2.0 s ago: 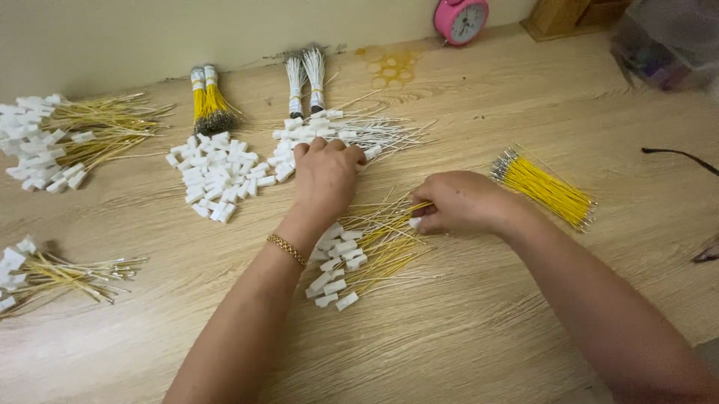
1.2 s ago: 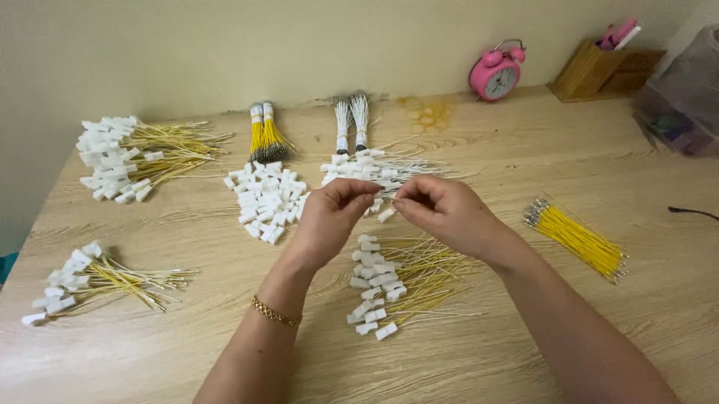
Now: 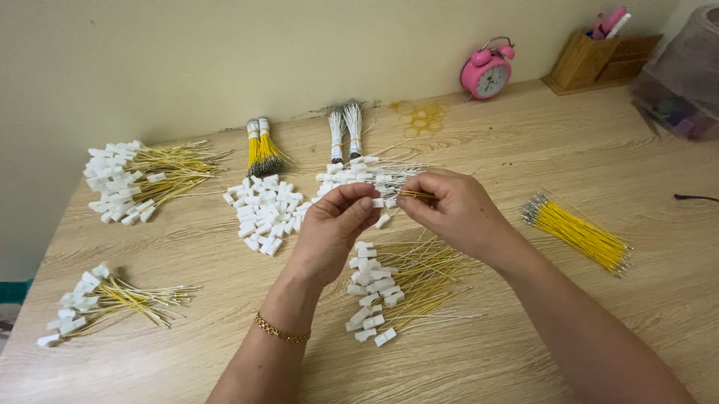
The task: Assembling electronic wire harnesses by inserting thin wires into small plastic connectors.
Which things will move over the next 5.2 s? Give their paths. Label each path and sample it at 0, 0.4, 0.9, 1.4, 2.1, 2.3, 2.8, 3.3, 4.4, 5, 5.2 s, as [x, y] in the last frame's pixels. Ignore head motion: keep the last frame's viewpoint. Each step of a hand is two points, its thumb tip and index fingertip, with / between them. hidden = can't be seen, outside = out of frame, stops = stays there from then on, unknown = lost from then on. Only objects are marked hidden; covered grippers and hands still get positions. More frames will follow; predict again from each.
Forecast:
a few thin yellow wires: [419, 195] [421, 192] [412, 199] [406, 199] [434, 184] [436, 187] [408, 190] [409, 196] [415, 195] [407, 200] [432, 177]
white connector with thin wire: hidden hidden hidden hidden hidden [380, 217] [367, 195] [375, 202] [381, 203] [383, 210] [368, 254]
left hand: [365, 201]/[370, 191] [365, 201]/[369, 189] [370, 205]/[373, 195] [373, 206]/[375, 197] [387, 227]/[376, 218] [382, 223]/[375, 221] [360, 196]/[365, 189] [369, 204]/[375, 195] [370, 203]/[377, 195] [374, 210]/[381, 204] [377, 252]/[378, 248]
right hand: [401, 204]/[401, 202] [401, 200]/[407, 202] [392, 209]/[397, 209] [392, 205]/[396, 207] [429, 184]/[423, 183] [423, 192]/[421, 193] [390, 197]/[392, 194] [389, 203]/[395, 205] [399, 201]/[402, 204] [395, 209]/[399, 210] [424, 174]/[418, 181]

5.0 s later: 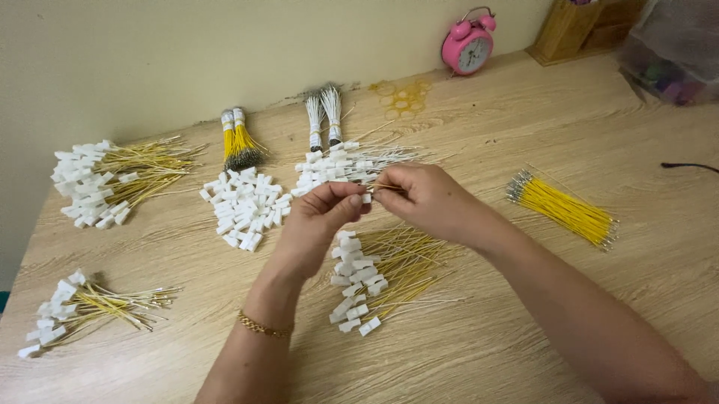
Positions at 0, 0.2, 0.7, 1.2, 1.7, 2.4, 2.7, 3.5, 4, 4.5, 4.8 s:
bunch of yellow and white wire harnesses with connectors: [380, 276] [380, 276] [380, 276] [380, 276] [380, 276] [380, 276] [380, 276] [377, 284] [369, 283] [353, 241] [159, 233]
a few thin yellow wires: [390, 187] [415, 161] [427, 167] [406, 187] [382, 204] hidden hidden hidden hidden hidden hidden
white connector with thin wire: [366, 199] [355, 244] hidden hidden hidden hidden hidden hidden hidden hidden hidden
white connector with thin wire: hidden hidden hidden [369, 208] [348, 212] [358, 215] [357, 214] [351, 252] hidden hidden hidden
left hand: [357, 199]/[364, 193] [364, 241]/[365, 238] [364, 198]/[361, 196] [368, 212]/[368, 212] [352, 220]/[354, 210] [351, 220]/[355, 207] [351, 219]/[355, 206] [351, 261]/[353, 249] [259, 328]/[265, 303] [159, 298]/[106, 255] [190, 295]/[122, 238]
right hand: [378, 197]/[383, 198] [406, 159]/[401, 167] [418, 173]/[413, 166] [394, 195]/[390, 191] [376, 210]/[383, 207] [371, 217]/[367, 208] [373, 213]/[376, 210] [401, 334]/[368, 235] [379, 269]/[387, 271] [377, 268]/[384, 245] [201, 253]/[198, 239]

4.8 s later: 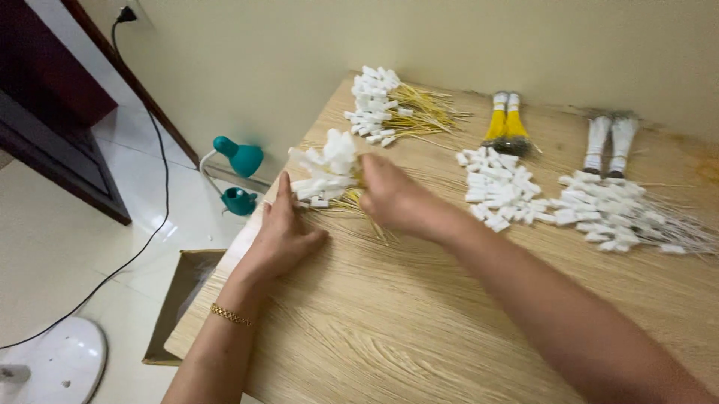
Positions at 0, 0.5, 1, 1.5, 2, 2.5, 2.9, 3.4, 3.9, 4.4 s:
bunch of yellow and white wire harnesses with connectors: [351, 171] [272, 206] hidden hidden hidden hidden hidden hidden hidden [342, 210]
small bunch of yellow wires with metal tips: hidden hidden hidden hidden hidden [684, 199] outside outside outside outside
white connector with thin wire: hidden hidden hidden hidden [539, 191] [499, 178] [493, 186] [494, 188] [500, 187] [491, 182]
left hand: [324, 235]/[279, 168] [227, 251]/[187, 200] [287, 240]/[281, 208] [546, 188]/[537, 183] [542, 194]/[538, 190] [503, 190]/[501, 175] [493, 193]/[495, 182] [492, 194]/[494, 185] [499, 194]/[499, 184] [492, 185]/[488, 178]
right hand: [367, 198]/[359, 185] [308, 238]/[290, 190] [676, 190]/[668, 182] outside [687, 208]/[693, 214] [686, 207]/[692, 203] outside outside outside [714, 91]/[696, 81]

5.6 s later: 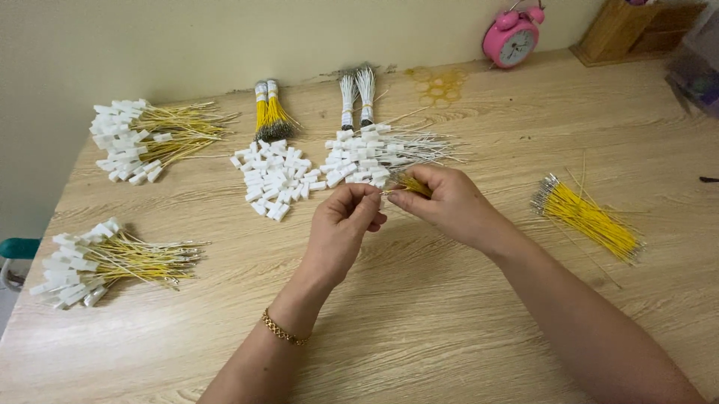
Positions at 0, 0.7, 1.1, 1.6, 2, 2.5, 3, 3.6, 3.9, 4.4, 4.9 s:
small bunch of yellow wires with metal tips: [416, 185] [416, 189] [410, 198] [412, 192] [425, 188] [426, 191] [421, 189] [409, 198] [406, 202] [473, 135] [427, 173]
white connector with thin wire: [379, 194] [377, 199] [381, 201] [380, 203] [378, 199] [380, 200] [382, 201] [383, 202] [383, 205] [368, 260] [358, 269]
left hand: [375, 195]/[381, 196] [373, 196]/[379, 197] [374, 198]/[381, 202] [376, 197]/[383, 206] [364, 194]/[375, 190] [365, 194]/[374, 192] [369, 195]/[378, 194] [370, 199]/[378, 197] [372, 202]/[378, 201] [368, 258]/[369, 256] [377, 190]/[374, 182]
right hand: [394, 196]/[393, 194] [397, 191]/[402, 194] [396, 199]/[402, 192] [394, 190]/[398, 186] [401, 198]/[397, 194] [400, 201]/[406, 204] [400, 199]/[402, 201] [393, 205]/[397, 202] [390, 209]/[393, 209] [450, 137]/[450, 157] [412, 178]/[406, 181]

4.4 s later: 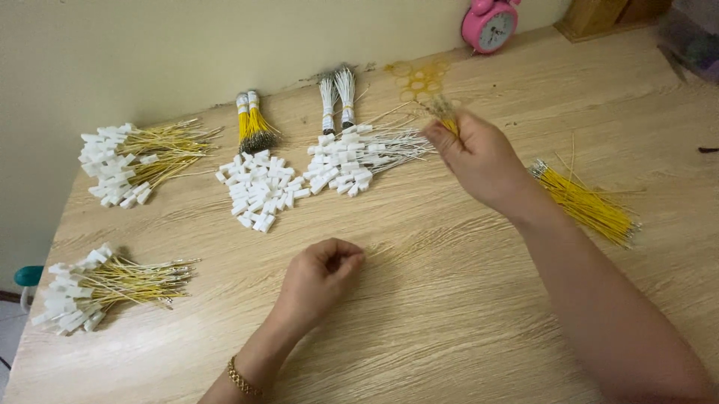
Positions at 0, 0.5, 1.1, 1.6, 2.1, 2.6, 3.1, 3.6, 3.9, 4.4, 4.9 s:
small bunch of yellow wires with metal tips: [451, 126] [411, 168] [413, 174] [397, 182] [404, 184] [402, 187] [399, 190] [393, 191] [455, 115] [421, 150] [414, 159]
white connector with thin wire: hidden [366, 172] [367, 181] [359, 193] [357, 199] [355, 200] [360, 201] [366, 206] [352, 258] [344, 256] [344, 256]
left hand: [359, 257]/[360, 254] [366, 188]/[363, 180] [360, 188]/[363, 182] [359, 198]/[363, 200] [347, 193]/[360, 192] [338, 189]/[358, 195] [342, 189]/[359, 193] [351, 198]/[362, 199] [357, 245]/[356, 245] [326, 159]/[322, 144] [338, 165]/[332, 150]
right hand: [426, 130]/[431, 150] [395, 174]/[392, 177] [389, 184]/[391, 182] [382, 192]/[382, 196] [383, 196]/[379, 192] [378, 200]/[381, 198] [377, 198]/[380, 201] [375, 195]/[379, 203] [434, 118]/[426, 131] [404, 158]/[402, 158] [396, 168]/[395, 170]

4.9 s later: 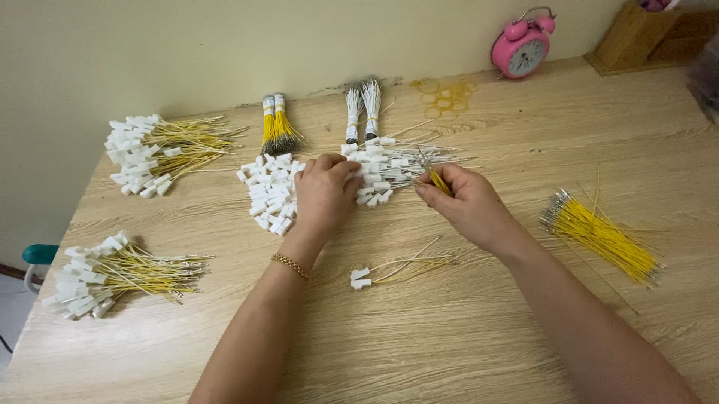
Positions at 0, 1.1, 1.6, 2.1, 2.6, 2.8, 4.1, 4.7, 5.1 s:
small bunch of yellow wires with metal tips: [439, 182] [427, 202] [430, 200] [423, 206] [416, 208] [415, 212] [464, 154] stops
white connector with thin wire: [353, 176] [381, 210] [383, 210] [382, 212] [390, 216] [391, 218] [367, 260] stops
left hand: [360, 180]/[355, 166] [375, 209]/[381, 207] [368, 205]/[380, 202] [370, 207]/[378, 204] [382, 214]/[389, 214] [380, 216]/[387, 216] [384, 166]/[380, 160] [407, 171]/[401, 162] [424, 163]/[415, 152]
right hand: [420, 190]/[419, 191] [403, 211]/[403, 210] [405, 209]/[409, 209] [402, 215]/[405, 215] [400, 215]/[404, 218] [397, 220]/[406, 225] [447, 158]/[448, 167] [445, 160]/[444, 165] [449, 163]/[444, 162]

